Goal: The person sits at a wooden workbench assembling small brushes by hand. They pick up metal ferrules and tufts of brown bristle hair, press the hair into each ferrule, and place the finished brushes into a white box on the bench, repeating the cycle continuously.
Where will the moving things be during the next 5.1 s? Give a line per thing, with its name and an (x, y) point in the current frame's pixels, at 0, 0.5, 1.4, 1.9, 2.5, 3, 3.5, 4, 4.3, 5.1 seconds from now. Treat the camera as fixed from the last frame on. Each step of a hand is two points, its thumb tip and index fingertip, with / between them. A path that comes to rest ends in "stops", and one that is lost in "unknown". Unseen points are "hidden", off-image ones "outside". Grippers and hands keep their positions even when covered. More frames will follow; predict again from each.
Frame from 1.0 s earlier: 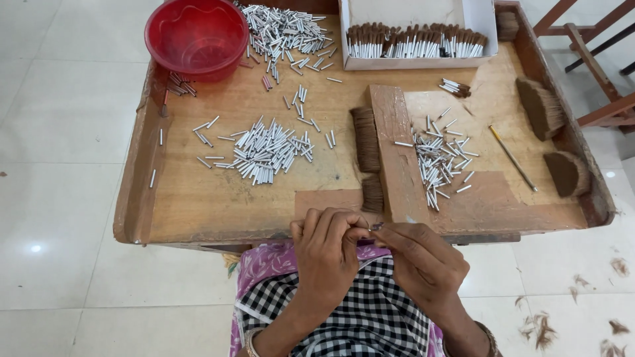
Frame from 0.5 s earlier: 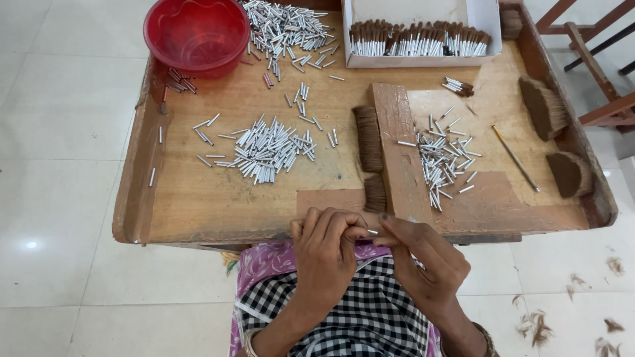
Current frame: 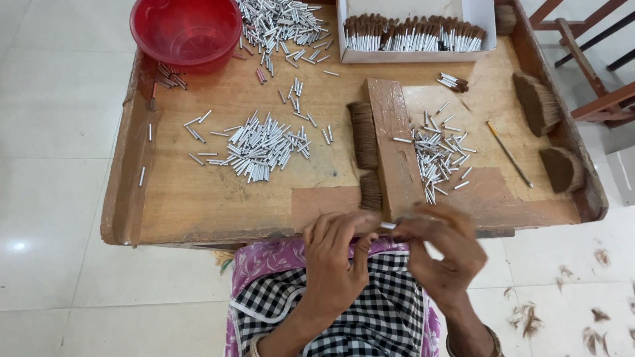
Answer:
silver metal ferrule: hidden hidden hidden hidden (346, 216) (367, 239) (357, 234) (366, 241) (370, 251) hidden
tuft of brown bristle hair: hidden hidden (389, 230) (371, 225) (367, 226) (377, 238) (363, 233) hidden hidden hidden
left hand: (368, 236)/(364, 222) (371, 213)/(366, 185) (379, 227)/(377, 226) (340, 213)/(336, 208) (332, 210)/(328, 208) (358, 234)/(353, 233) (348, 231)/(347, 225) (346, 235)/(350, 234) (353, 244)/(357, 247) (374, 232)/(357, 189)
right hand: (410, 229)/(404, 223) (381, 206)/(382, 199) (403, 230)/(395, 219) (392, 230)/(378, 223) (380, 229)/(377, 227) (392, 235)/(385, 234) (379, 239)/(371, 227) (389, 234)/(383, 231) (392, 247)/(383, 246) (384, 209)/(386, 201)

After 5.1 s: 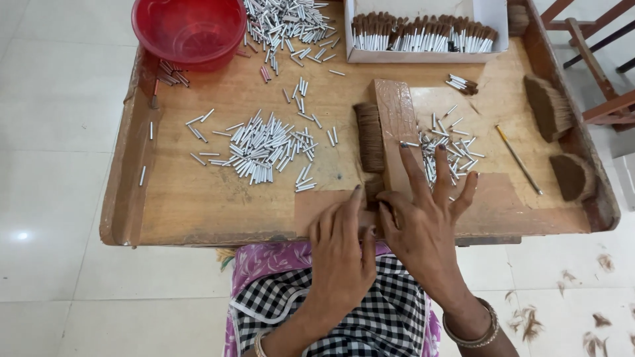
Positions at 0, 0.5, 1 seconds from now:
tuft of brown bristle hair: hidden (386, 206) (384, 228)
left hand: (370, 233)/(353, 189) (373, 207)/(374, 193) (375, 226)/(374, 222)
right hand: (380, 209)/(382, 201) (393, 215)/(397, 206) (393, 231)/(390, 220)

